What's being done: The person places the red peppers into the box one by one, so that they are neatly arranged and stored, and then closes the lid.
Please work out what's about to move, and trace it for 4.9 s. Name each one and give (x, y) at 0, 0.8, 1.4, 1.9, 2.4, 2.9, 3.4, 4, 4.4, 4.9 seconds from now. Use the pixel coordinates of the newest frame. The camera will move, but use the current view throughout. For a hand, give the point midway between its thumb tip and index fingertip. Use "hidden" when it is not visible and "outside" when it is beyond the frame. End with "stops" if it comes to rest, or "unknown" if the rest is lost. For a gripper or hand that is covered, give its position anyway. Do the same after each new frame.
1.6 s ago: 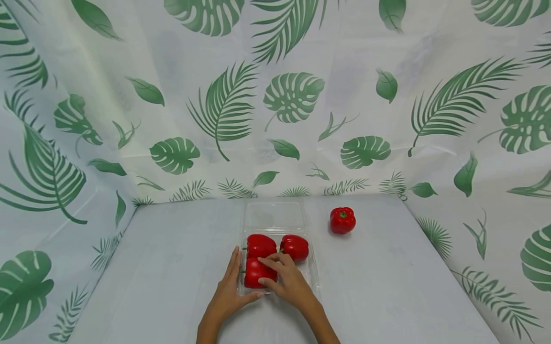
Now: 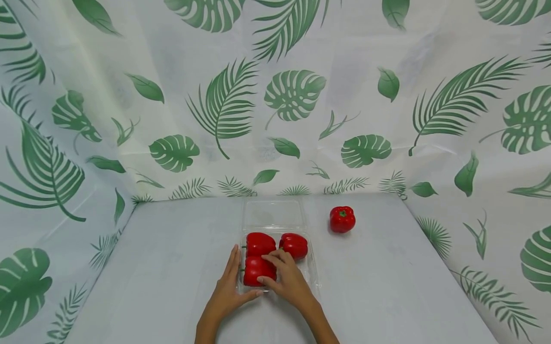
red bell pepper: (342, 219) (342, 219) (342, 219) (342, 219) (342, 219) (342, 219) (342, 219) (344, 221) (344, 224) (341, 230)
right hand: (270, 268) (270, 268) (270, 267) (289, 254) (341, 227) (355, 224) (349, 218) (353, 218) (352, 222) (351, 224)

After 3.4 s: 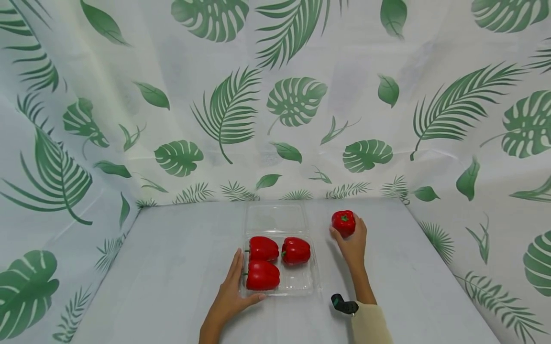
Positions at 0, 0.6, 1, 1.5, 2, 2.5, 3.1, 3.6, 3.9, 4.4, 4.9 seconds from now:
red bell pepper: (343, 223) (346, 224) (346, 228) (343, 234) (327, 240) (306, 254) (302, 267) (300, 272) stops
right hand: (351, 222) (355, 222) (354, 226) (353, 227) (336, 237) (315, 252) (307, 265) (302, 270) stops

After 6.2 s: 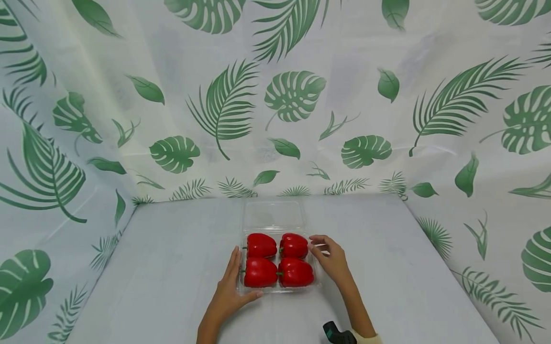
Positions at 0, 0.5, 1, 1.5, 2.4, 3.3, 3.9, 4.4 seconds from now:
hinged lid of clear plastic box: (275, 213) (275, 213) (274, 213) (274, 201) (278, 248) (278, 256) stops
right hand: (318, 241) (326, 221) (317, 220) (318, 219) (324, 231) (329, 252) (328, 284) (328, 287)

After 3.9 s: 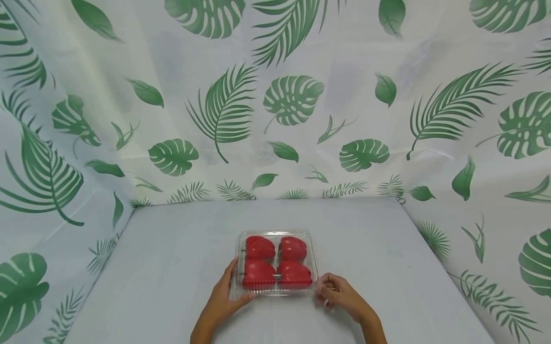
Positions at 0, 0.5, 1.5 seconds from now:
left hand: (255, 272) (256, 273) (244, 271)

